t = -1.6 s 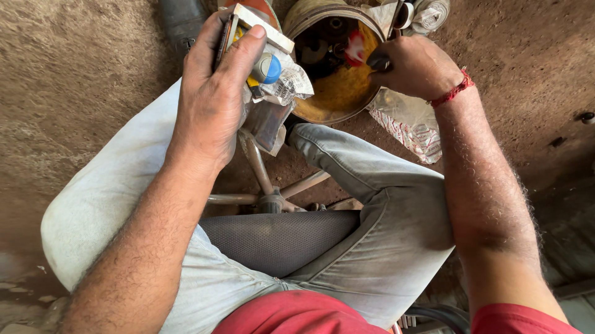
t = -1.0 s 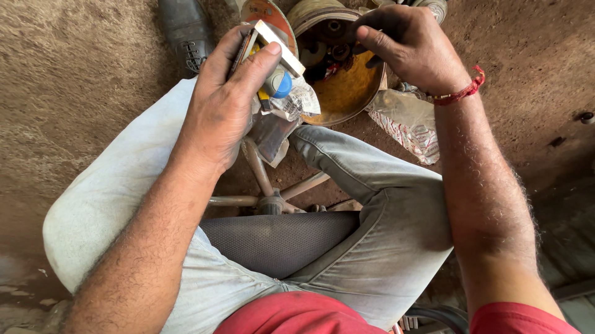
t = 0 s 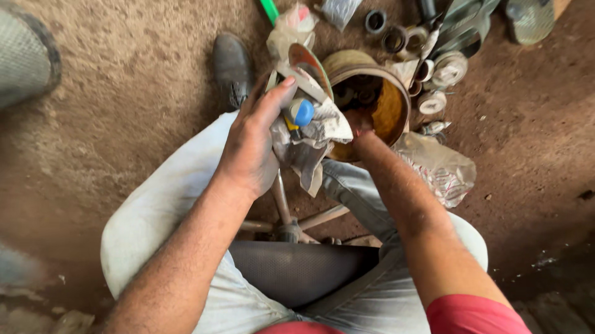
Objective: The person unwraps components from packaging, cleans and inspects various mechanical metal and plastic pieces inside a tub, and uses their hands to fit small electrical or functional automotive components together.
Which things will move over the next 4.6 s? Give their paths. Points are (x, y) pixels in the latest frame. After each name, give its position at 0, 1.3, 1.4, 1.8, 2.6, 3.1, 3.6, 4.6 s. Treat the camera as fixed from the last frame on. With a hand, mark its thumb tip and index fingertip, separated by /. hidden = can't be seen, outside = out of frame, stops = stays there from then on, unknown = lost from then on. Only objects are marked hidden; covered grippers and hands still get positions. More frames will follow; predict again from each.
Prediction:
small black rectangular case: hidden (363, 118) (367, 114) (372, 104) (359, 101) (356, 100) (350, 98) (347, 137)
left hand: (285, 83)/(303, 70) (283, 86)/(296, 63) (284, 85)/(294, 65) (289, 85)/(300, 67) (287, 84)/(297, 66) (291, 87)/(299, 69) (293, 90)/(300, 72) (292, 89)/(291, 69)
right hand: (330, 126)/(336, 120) (382, 124)/(369, 82) (377, 132)/(371, 76) (373, 116)/(376, 73) (361, 141)/(369, 69) (358, 134)/(361, 77) (357, 127)/(356, 83) (360, 125)/(358, 129)

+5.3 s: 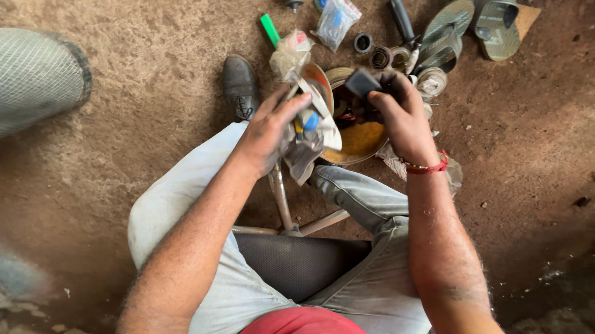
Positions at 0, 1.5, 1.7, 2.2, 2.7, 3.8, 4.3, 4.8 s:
bundle of packets, paper, disc and blue-capped bottle: (308, 125) (308, 136) (310, 134) (317, 143) (321, 143) (316, 128) (321, 134) (305, 141)
small black rectangular case: (363, 84) (347, 151) (359, 146) (370, 121) (373, 160) (360, 165) (370, 159) hidden
small white strip: (311, 96) (321, 110) (342, 100) outside hidden hidden hidden hidden
left hand: (305, 99)/(314, 91) (319, 110)/(311, 99) (311, 112)/(315, 102) (324, 120)/(331, 115) (319, 132)/(333, 123) (303, 88)/(324, 88) (328, 120)/(325, 72) (307, 99)/(312, 92)
right hand: (374, 96)/(368, 83) (329, 133)/(337, 124) (348, 114)/(350, 111) (362, 88)/(362, 84) (342, 151)/(340, 104) (324, 149)/(331, 101) (336, 135)/(335, 116) (357, 149)/(368, 142)

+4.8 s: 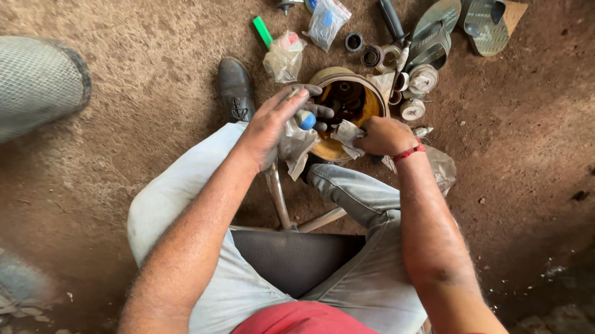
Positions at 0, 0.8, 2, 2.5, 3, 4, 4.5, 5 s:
bundle of packets, paper, disc and blue-capped bottle: (301, 137) (298, 125) (297, 135) (308, 120) (319, 122) (351, 120) (342, 96) (342, 96)
clear zip bag with red stripe: (327, 22) (327, 22) (327, 22) (327, 22) (327, 22) (327, 22) (327, 22) (321, 51)
stamp with blue knob: (327, 19) (327, 19) (327, 19) (327, 19) (327, 19) (327, 19) (327, 19) (321, 50)
left hand: (302, 96)/(308, 89) (291, 77)/(301, 78) (304, 111)/(307, 89) (288, 113)/(298, 80) (315, 109)/(316, 95) (307, 93)/(314, 91) (308, 100)/(316, 102) (316, 106)/(313, 97)
right hand: (355, 145)/(366, 137) (329, 120)/(329, 97) (352, 113)/(362, 115) (325, 125)/(325, 122) (297, 149)/(310, 128) (347, 130)/(364, 118) outside (332, 51)/(342, 49)

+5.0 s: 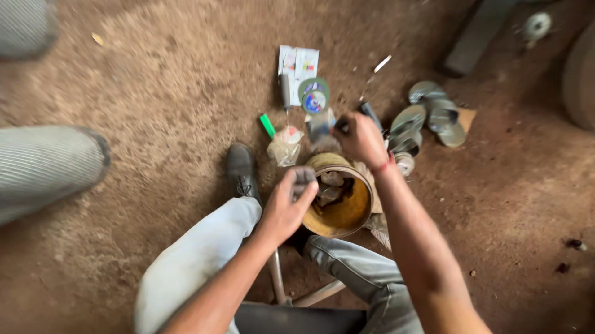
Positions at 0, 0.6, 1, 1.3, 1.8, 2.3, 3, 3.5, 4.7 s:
small black rectangular case: hidden hidden (361, 331) outside outside outside outside outside outside
clear zip bag with red stripe: (322, 130) (339, 240) (345, 283) (360, 303) outside (362, 333) outside outside (366, 331)
left hand: (318, 185)/(315, 174) (333, 240)/(335, 234) (330, 274)/(333, 268) (338, 289)/(342, 285) outside/(347, 327) (347, 331)/(350, 323) (345, 333)/(351, 321) outside/(354, 322) outside/(349, 325)
right hand: (331, 131)/(340, 129) (333, 257)/(341, 249) (341, 299)/(339, 286) (338, 332)/(345, 319) outside outside outside outside outside/(362, 326)

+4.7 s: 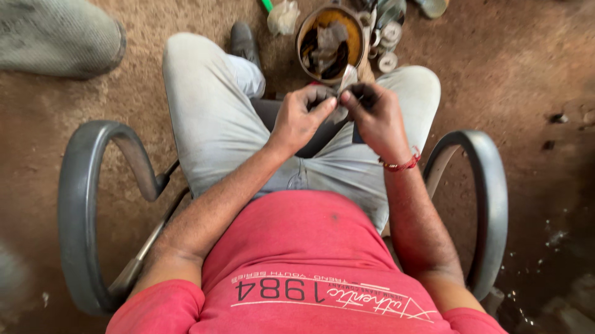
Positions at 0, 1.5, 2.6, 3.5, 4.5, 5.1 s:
clear zip bag with red stripe: (345, 88) (322, 99) (334, 94) (334, 89) (336, 92) (333, 99)
left hand: (334, 99)/(335, 102) (321, 93)/(314, 103) (331, 95)/(335, 91) (330, 91)/(332, 97) (333, 89)/(335, 95) (328, 98)/(328, 105)
right hand: (342, 95)/(343, 96) (329, 115)/(334, 103) (340, 102)/(341, 99) (336, 103)/(337, 97) (339, 103)/(339, 101) (330, 113)/(333, 110)

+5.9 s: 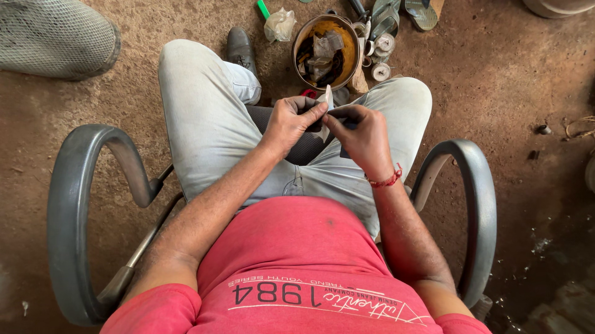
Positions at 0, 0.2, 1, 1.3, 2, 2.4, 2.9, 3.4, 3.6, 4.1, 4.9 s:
small black rectangular case: (345, 152) (345, 152) (347, 153) (349, 153) hidden hidden hidden hidden hidden (366, 155) (369, 118)
clear zip bag with red stripe: (325, 107) (324, 104) (326, 107) (325, 111) (324, 109) (321, 119) (322, 113) (319, 110) (319, 101) (309, 115) (326, 151)
stamp with blue knob: hidden hidden hidden hidden (329, 120) (339, 127) (326, 118) (335, 120) (342, 106) (351, 93) (326, 91)
left hand: (325, 105)/(325, 113) (325, 103)/(324, 111) (327, 105)/(326, 112) (324, 114)/(322, 118) (322, 118)/(322, 113) (311, 100)/(311, 101) (303, 85)/(315, 91) (296, 86)/(311, 90) (293, 82)/(305, 93) (297, 86)/(318, 86) (330, 110)/(326, 92)
right hand: (325, 119)/(330, 116) (322, 121)/(330, 115) (331, 116)/(333, 118) (337, 113)/(339, 115) (328, 132)/(327, 102) (328, 133)/(340, 114) (333, 136)/(338, 110) (332, 133)/(338, 106) (343, 125)/(355, 97) (366, 113)/(366, 87) (384, 103)/(374, 91)

